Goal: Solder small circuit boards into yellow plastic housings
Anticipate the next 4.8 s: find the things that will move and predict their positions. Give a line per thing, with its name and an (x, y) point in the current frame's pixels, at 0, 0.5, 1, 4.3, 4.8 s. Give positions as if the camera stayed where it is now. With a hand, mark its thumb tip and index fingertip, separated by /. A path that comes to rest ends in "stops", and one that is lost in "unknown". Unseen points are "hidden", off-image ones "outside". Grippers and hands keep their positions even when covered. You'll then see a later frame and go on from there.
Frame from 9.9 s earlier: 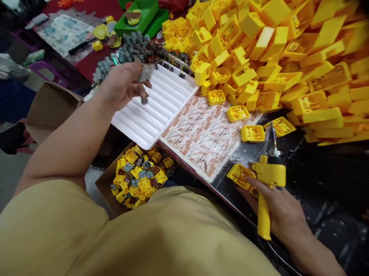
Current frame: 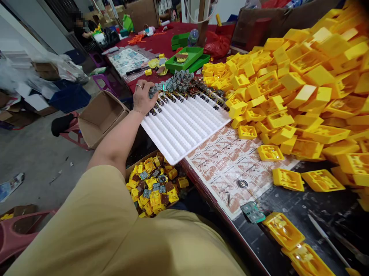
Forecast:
yellow plastic housing: (283, 230) (283, 230) (283, 230) (283, 230) (285, 219)
bunch of green wired circuit boards: (155, 91) (202, 110) (204, 108) stops
left hand: (161, 93)/(156, 86) (211, 101)/(205, 94) (277, 169)/(269, 164) (281, 187)/(267, 185) (295, 226)/(285, 223)

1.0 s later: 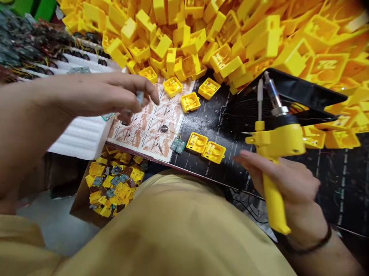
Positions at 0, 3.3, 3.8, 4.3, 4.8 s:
yellow soldering gun: (278, 143) hidden hidden (253, 174) (263, 173)
left hand: (151, 107)/(155, 105) (178, 118)/(173, 122) (198, 139)/(195, 141) (202, 138)/(197, 140) (202, 138)/(197, 140)

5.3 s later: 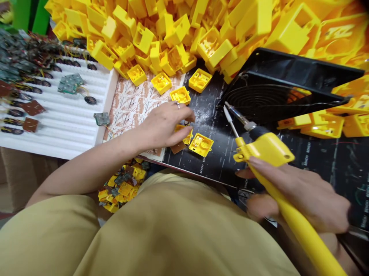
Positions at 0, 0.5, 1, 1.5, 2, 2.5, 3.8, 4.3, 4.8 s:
yellow soldering gun: (266, 152) (214, 132) (257, 148) (261, 147) (204, 127) (215, 130) (215, 127) hidden hidden
yellow plastic housing: (184, 134) (171, 143) hidden hidden hidden hidden hidden hidden hidden
yellow plastic housing: (201, 145) (189, 149) hidden hidden hidden hidden hidden hidden hidden
yellow plastic housing: (180, 96) (180, 96) (180, 96) (173, 113) (167, 130) (179, 142) (179, 142) (179, 142) (174, 142)
yellow plastic housing: (199, 80) (199, 80) (199, 80) (196, 127) (192, 144) (202, 151) (199, 154) (205, 148) (205, 148)
yellow plastic housing: (161, 83) (161, 83) (161, 83) (161, 83) (161, 83) (164, 89) (190, 145) (193, 143) (193, 143)
small brown circuit board: (179, 146) (166, 153) hidden hidden hidden hidden hidden hidden hidden
left hand: (191, 132)/(192, 125) (172, 159)/(182, 139) unknown
right hand: (247, 190)/(254, 161) (198, 160)/(197, 147) (238, 167)/(232, 164) (236, 169)/(234, 156) (195, 156)/(196, 144) (202, 159)/(201, 147) (198, 152)/(198, 141) unknown

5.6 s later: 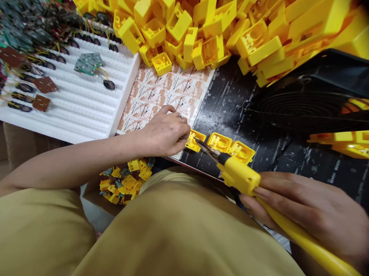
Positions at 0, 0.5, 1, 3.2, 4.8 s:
yellow soldering gun: (240, 176) (253, 170) (245, 166) (265, 133) hidden
yellow plastic housing: (242, 153) (242, 153) (242, 153) (242, 156) (255, 161)
left hand: (184, 139)/(180, 140) (181, 134)/(183, 134) (184, 132)/(185, 135) (200, 129)/(201, 130) (204, 147)/(201, 148)
right hand: (240, 192)/(246, 192) (252, 183)/(259, 172) (248, 182)/(259, 167) (228, 162)/(233, 149) unknown

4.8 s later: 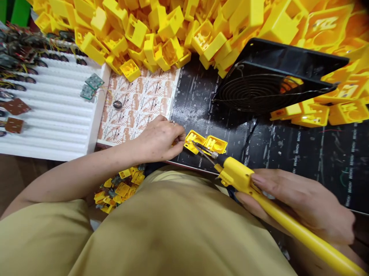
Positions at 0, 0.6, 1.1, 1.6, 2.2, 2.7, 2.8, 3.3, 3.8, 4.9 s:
yellow soldering gun: hidden (232, 173) (234, 174) (244, 165) (230, 168) (246, 168) (249, 164) (255, 146) (210, 125) hidden
yellow plastic housing: (216, 145) (216, 145) (216, 145) (216, 145) (216, 145) (216, 145) (216, 145) (214, 149) (191, 141) (196, 133)
yellow plastic housing: (194, 142) (194, 142) (195, 142) (194, 141) (194, 142) (194, 142) (195, 142) (185, 139) (176, 135) (176, 135)
left hand: (179, 142)/(178, 143) (181, 142)/(178, 145) (181, 142)/(179, 145) (189, 132)/(185, 133) (190, 132)/(187, 133) (189, 131)/(185, 134) (190, 132)/(186, 135) (192, 149)/(207, 142) (113, 97)/(113, 90) (170, 118)/(172, 121)

